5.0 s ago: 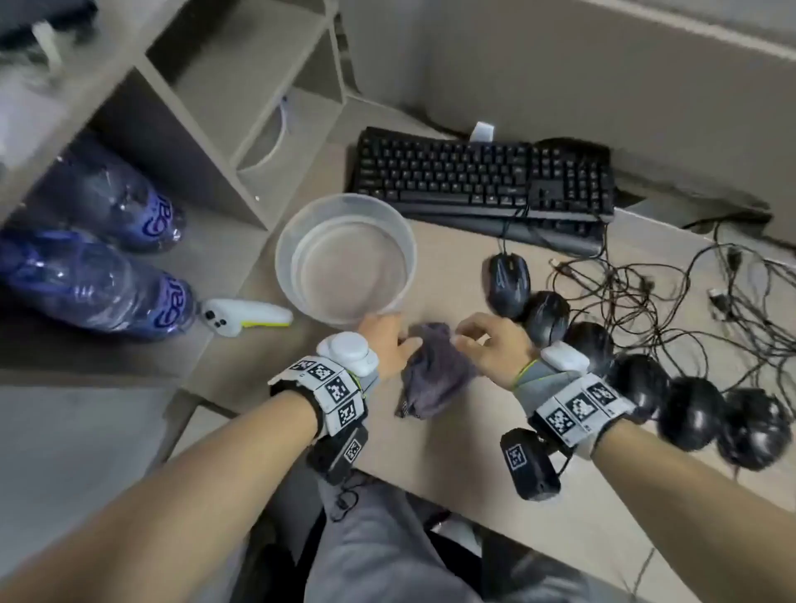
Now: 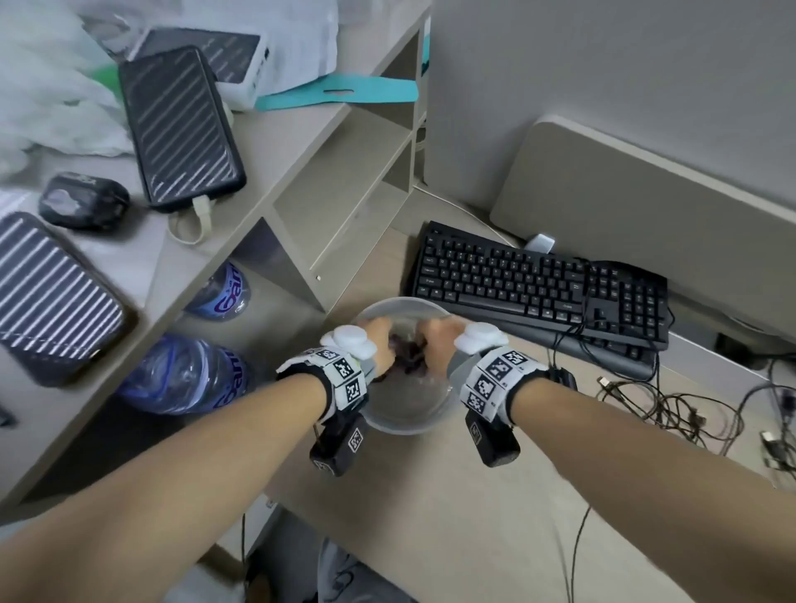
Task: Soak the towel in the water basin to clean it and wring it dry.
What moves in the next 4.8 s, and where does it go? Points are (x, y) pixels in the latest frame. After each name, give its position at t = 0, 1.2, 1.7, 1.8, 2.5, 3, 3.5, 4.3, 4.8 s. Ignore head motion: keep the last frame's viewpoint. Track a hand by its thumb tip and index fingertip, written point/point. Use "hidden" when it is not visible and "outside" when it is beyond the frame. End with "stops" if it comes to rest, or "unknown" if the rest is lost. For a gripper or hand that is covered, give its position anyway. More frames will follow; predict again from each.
purple-grey towel: (407, 349) (413, 347) (417, 338) (423, 336) (401, 342) (417, 355) (425, 356) (424, 358) (418, 363)
left hand: (394, 347)/(391, 341) (397, 338)/(395, 329) (439, 372)/(424, 357) (439, 368)/(424, 358) (420, 354)/(402, 339) (426, 374)/(411, 375) (416, 359)/(418, 339) (410, 359)/(404, 350) (396, 357)/(393, 366)
right hand: (425, 350)/(420, 341) (418, 364)/(419, 356) (423, 348)/(418, 340) (432, 339)/(431, 332) (435, 357)/(431, 346) (432, 369)/(413, 350) (421, 369)/(414, 355) (410, 380)/(412, 376) (406, 369)/(414, 373)

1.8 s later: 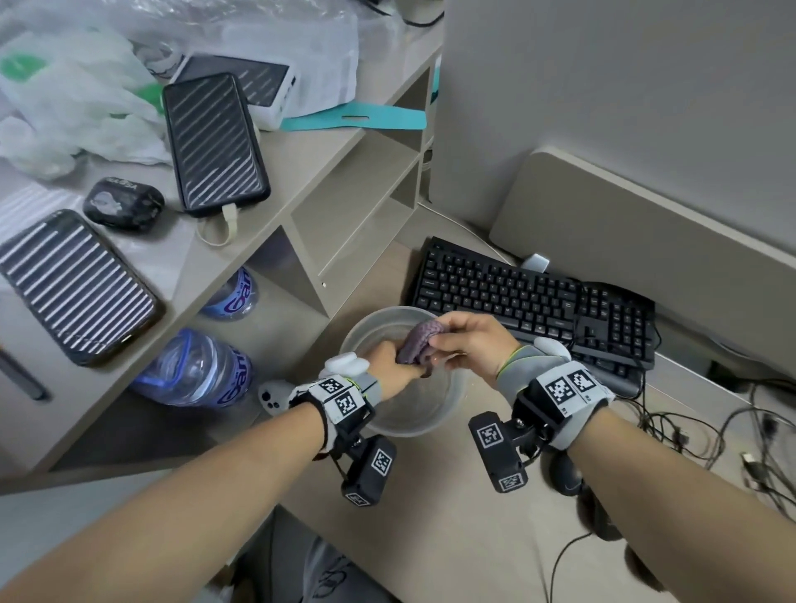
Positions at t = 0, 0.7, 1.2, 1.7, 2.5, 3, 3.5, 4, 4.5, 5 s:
purple-grey towel: (420, 343) (400, 348) (414, 361) (421, 362) (421, 365) (415, 369) (410, 372) (426, 381) (418, 373) (410, 367)
left hand: (434, 374)/(421, 364) (417, 360)/(401, 345) (422, 380)/(407, 380) (414, 365)/(416, 347) (408, 365)/(402, 356) (394, 362)/(391, 370) (388, 377)/(380, 376) (399, 367)/(403, 350) unknown
right hand: (429, 345)/(428, 339) (431, 364)/(428, 353) (427, 374)/(411, 355) (417, 373)/(412, 360) (406, 383)/(408, 380) (403, 374)/(411, 379) (410, 383)/(413, 382) (398, 398)/(394, 396) unknown

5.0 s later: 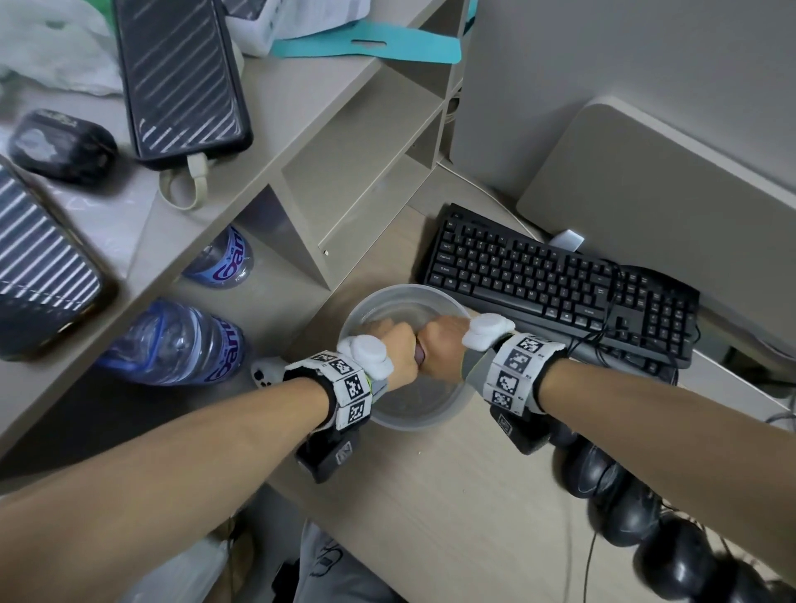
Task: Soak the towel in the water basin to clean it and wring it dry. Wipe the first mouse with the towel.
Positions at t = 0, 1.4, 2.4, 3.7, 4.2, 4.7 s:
purple-grey towel: (419, 353) hidden (407, 335) (420, 356) (554, 367) (708, 430)
left hand: (402, 355)/(395, 355) (407, 369)/(402, 381) (417, 362)/(395, 335) (410, 303)/(431, 337) (537, 325)/(531, 374) (726, 383)/(698, 453)
right hand: (423, 359)/(429, 357) (419, 354)/(418, 346) (424, 348)/(420, 327) (442, 311)/(436, 323) (552, 367)/(550, 361) (695, 411)/(690, 410)

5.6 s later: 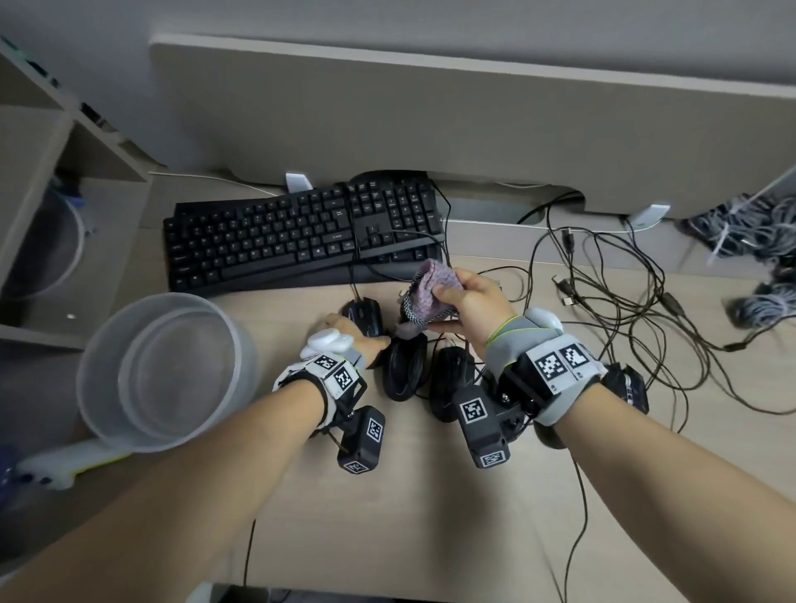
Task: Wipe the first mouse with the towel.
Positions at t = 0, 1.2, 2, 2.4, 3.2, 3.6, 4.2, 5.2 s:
purple-grey towel: (427, 296) (349, 421) (355, 456) (341, 482) (334, 492) (350, 494) (359, 458) (352, 463)
black wired mouse: (363, 321) (322, 391) (317, 435) (311, 446) (314, 432) (317, 406) (316, 417) (316, 423)
left hand: (389, 336)/(335, 329) (353, 453)/(325, 394) (332, 497)/(316, 449) (325, 494)/(329, 473) (330, 480)/(326, 463) (330, 459)/(324, 424) (330, 477)/(313, 429) (327, 481)/(316, 436)
right hand: (436, 292)/(426, 279) (340, 419)/(335, 400) (339, 444)/(334, 430) (313, 468)/(299, 452) (305, 495)/(293, 464) (319, 486)/(314, 462) (342, 437)/(325, 422) (336, 447)/(329, 431)

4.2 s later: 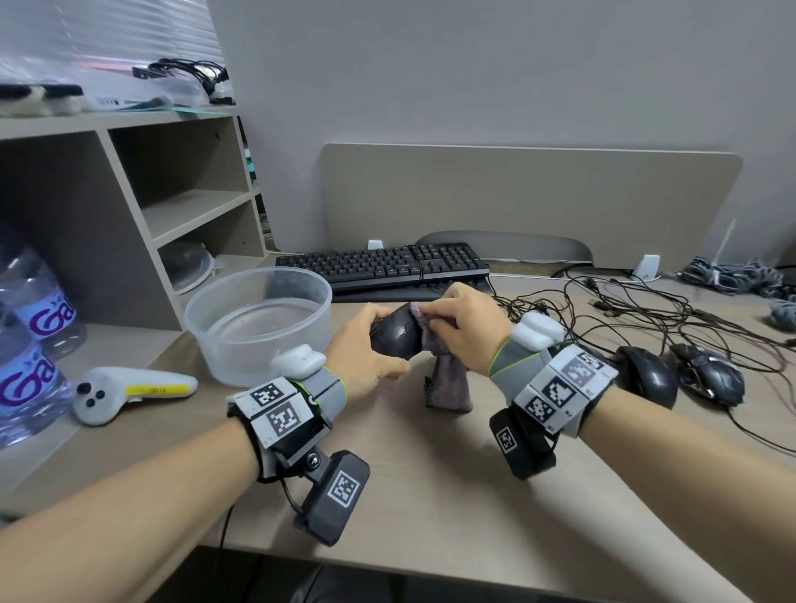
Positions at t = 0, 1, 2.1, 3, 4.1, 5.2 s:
purple-grey towel: (443, 363) (435, 369) (446, 378) (440, 393) (451, 380) (421, 373)
left hand: (415, 373)/(401, 321) (411, 378)/(404, 325) (408, 318)/(412, 327) (396, 317)/(404, 331) (398, 317)/(408, 320) (411, 363)/(389, 333)
right hand: (430, 321)/(413, 311) (425, 327)/(415, 328) (434, 330)/(434, 320) (421, 353)/(412, 355) (451, 335)/(443, 332) (403, 341)/(385, 339)

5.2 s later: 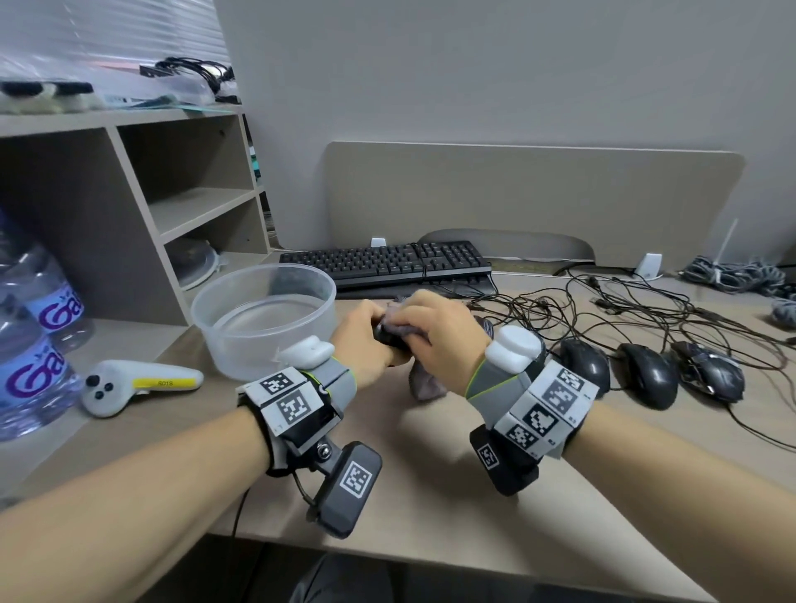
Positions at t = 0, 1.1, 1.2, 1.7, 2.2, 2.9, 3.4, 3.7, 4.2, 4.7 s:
purple-grey towel: (424, 367) (440, 372) (434, 372) (426, 377) (422, 382) (434, 365) (440, 357) (424, 337) (423, 340) (408, 369)
black wired mouse: (391, 332) (397, 332) (393, 332) (389, 331) (388, 332) (401, 320) (405, 311) (407, 309) (393, 327) (385, 336)
left hand: (414, 357)/(392, 327) (406, 356)/(389, 329) (410, 354)/(389, 326) (409, 355)/(388, 325) (403, 355)/(388, 326) (406, 325)/(387, 305) (392, 297)/(386, 298) (407, 284)/(424, 313) (393, 301)/(409, 317) (392, 307)/(407, 321)
right hand: (406, 334)/(388, 333) (421, 325)/(407, 326) (410, 332)/(397, 332) (406, 340)/(390, 344) (405, 339)/(385, 340) (446, 328)/(435, 319) (446, 314)/(438, 308) (434, 300)/(442, 292) (428, 301)/(410, 284) (405, 351)/(389, 323)

